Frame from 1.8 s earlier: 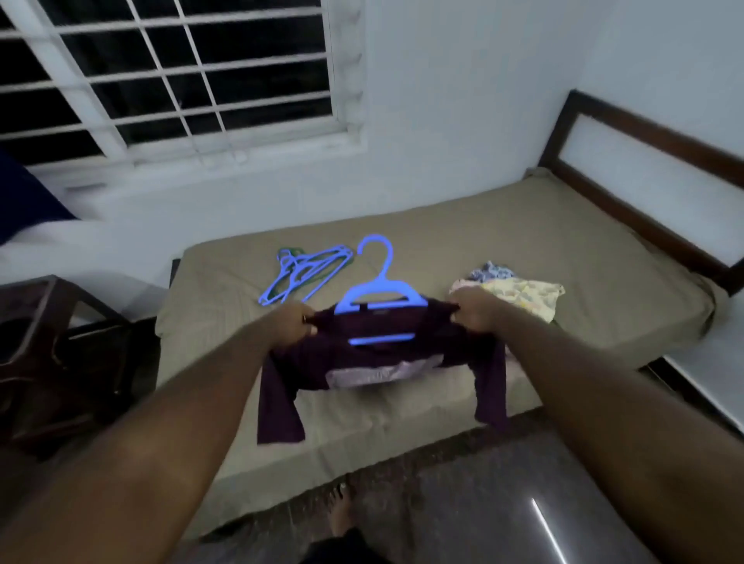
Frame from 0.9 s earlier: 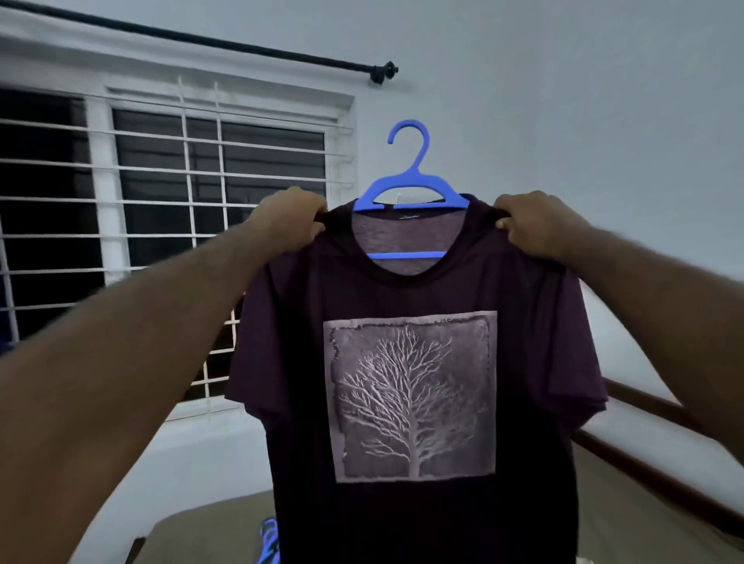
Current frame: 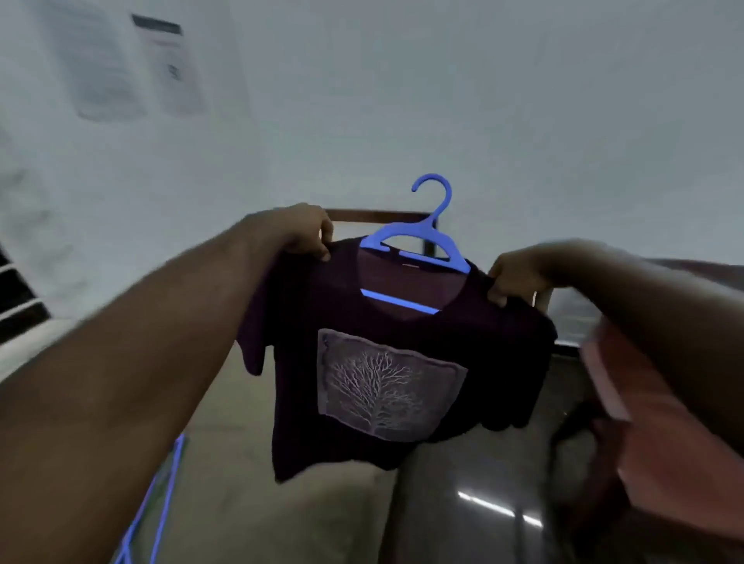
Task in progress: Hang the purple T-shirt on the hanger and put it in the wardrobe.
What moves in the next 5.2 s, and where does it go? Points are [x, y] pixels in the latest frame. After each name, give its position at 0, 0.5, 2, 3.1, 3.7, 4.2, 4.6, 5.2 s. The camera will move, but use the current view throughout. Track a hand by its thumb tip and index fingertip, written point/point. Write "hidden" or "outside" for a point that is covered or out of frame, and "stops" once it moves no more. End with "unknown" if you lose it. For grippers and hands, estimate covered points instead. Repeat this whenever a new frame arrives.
purple T-shirt with tree print: [386, 386] outside hidden hidden hidden hidden hidden hidden
blue plastic hanger: [418, 231] outside hidden hidden hidden hidden hidden hidden
left hand: [325, 261]/[323, 250] [685, 436]/[679, 413] unknown
right hand: [506, 301]/[501, 310] outside unknown

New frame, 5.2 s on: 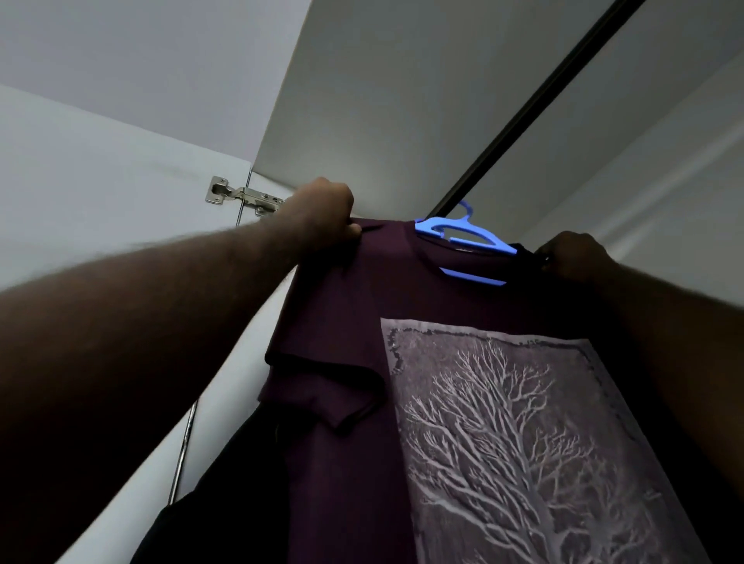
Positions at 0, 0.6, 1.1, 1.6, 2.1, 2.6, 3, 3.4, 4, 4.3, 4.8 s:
purple T-shirt with tree print: [500, 430] [488, 436] [482, 441] [483, 449] [487, 525] [571, 561] [611, 559] outside outside [550, 554] [531, 523]
blue plastic hanger: [463, 226] [449, 242] stops
left hand: [360, 227]/[341, 222] [348, 249]/[325, 242] [341, 249]/[339, 260] [261, 268]/[274, 284] [183, 228]/[153, 217] [360, 256]/[357, 263] [414, 471]/[350, 364] [242, 471]/[302, 463] [413, 405]/[380, 396] [552, 370]/[516, 353] [607, 372]/[584, 350]
right hand: [539, 266]/[534, 266] [520, 285]/[517, 283] [480, 253]/[473, 243] [359, 264]/[352, 271] [258, 323]/[265, 297] [380, 279]/[379, 280] [405, 261]/[417, 285] [404, 306]/[451, 329] [492, 383]/[518, 390] [642, 362]/[673, 376] [662, 379]/[684, 399]

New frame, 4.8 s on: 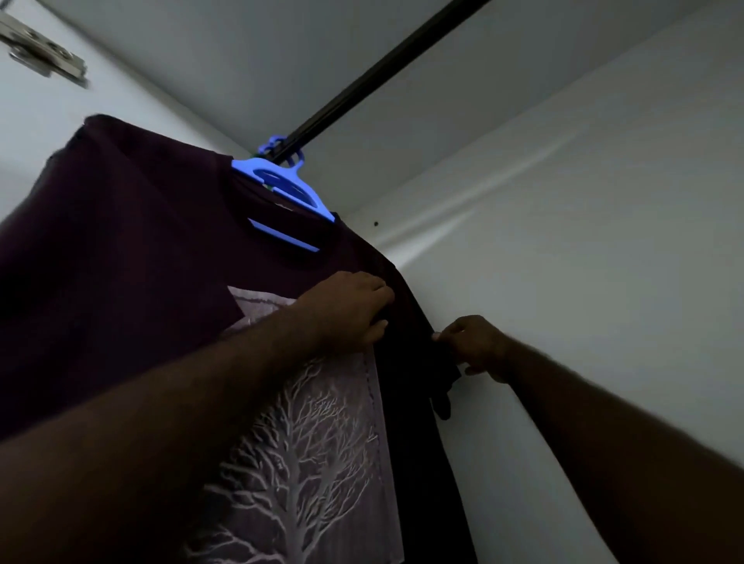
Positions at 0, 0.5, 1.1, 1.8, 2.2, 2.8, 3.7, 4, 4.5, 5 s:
purple T-shirt with tree print: [296, 442] [290, 433] [315, 455] [263, 465] [232, 493] [265, 528] [270, 549] [270, 540] [271, 552] outside
left hand: [384, 323]/[380, 304] [396, 312]/[396, 285] [438, 275]/[416, 297] [348, 311]/[367, 291] [327, 341]/[335, 335] outside unknown
right hand: [431, 335]/[442, 352] [515, 280]/[511, 293] [405, 314]/[394, 312] [407, 379]/[418, 356] [384, 411]/[401, 393] outside outside outside outside outside

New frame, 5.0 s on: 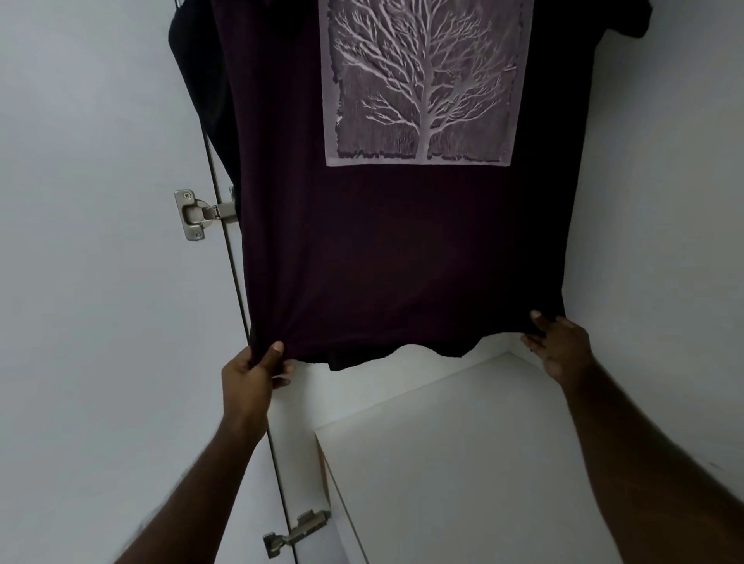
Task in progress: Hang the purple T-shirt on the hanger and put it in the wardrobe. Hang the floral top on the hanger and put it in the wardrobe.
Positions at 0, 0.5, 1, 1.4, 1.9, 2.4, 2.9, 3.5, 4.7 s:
purple T-shirt with tree print: [413, 145] [420, 165] [413, 170] [413, 149] [428, 143] [424, 156] [420, 192] hidden hidden
left hand: [276, 344]/[282, 340] [334, 346]/[309, 329] [318, 345]/[298, 333] [293, 339]/[282, 326] [271, 361]/[262, 353] [274, 368]/[282, 356] [161, 481]/[165, 468] outside outside
right hand: [532, 314]/[536, 313] [445, 318]/[444, 313] [429, 337]/[423, 337] [509, 300]/[510, 300] [563, 321]/[584, 309] [563, 355]/[560, 342] [356, 454]/[371, 441] outside outside

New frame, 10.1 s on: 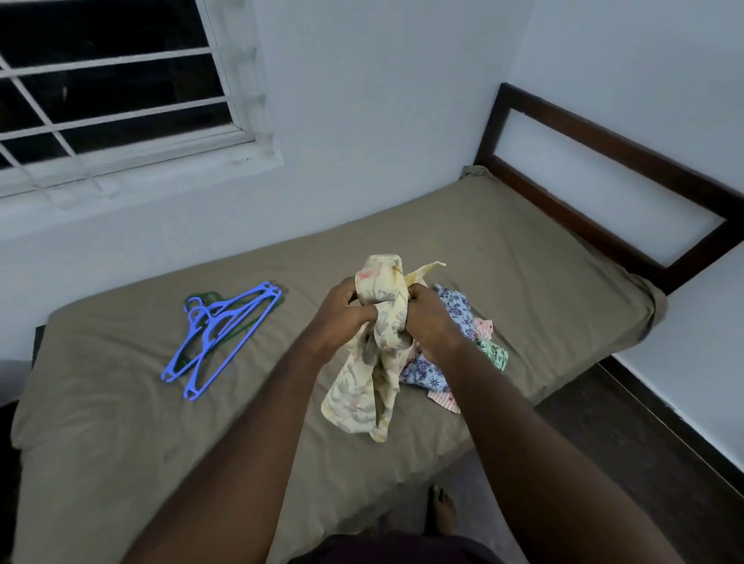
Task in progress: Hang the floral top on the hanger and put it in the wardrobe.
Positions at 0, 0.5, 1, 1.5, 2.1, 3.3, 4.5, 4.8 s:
yellow floral top: [374, 343] [374, 327] [372, 327] [359, 378] [422, 327] [407, 293] [356, 369] [360, 457]
left hand: [382, 316]/[386, 284] [342, 310]/[345, 287] [323, 292]/[325, 291] [351, 271]/[338, 247] [366, 271]/[362, 232] [237, 185]/[237, 205] [276, 415]/[275, 413] [245, 554]/[255, 534]
right hand: [395, 309]/[389, 303] [419, 279]/[428, 277] [428, 270]/[434, 264] [358, 316]/[369, 312] [462, 265]/[463, 278] [507, 261]/[504, 240] [440, 417]/[444, 420] [460, 509]/[453, 510]

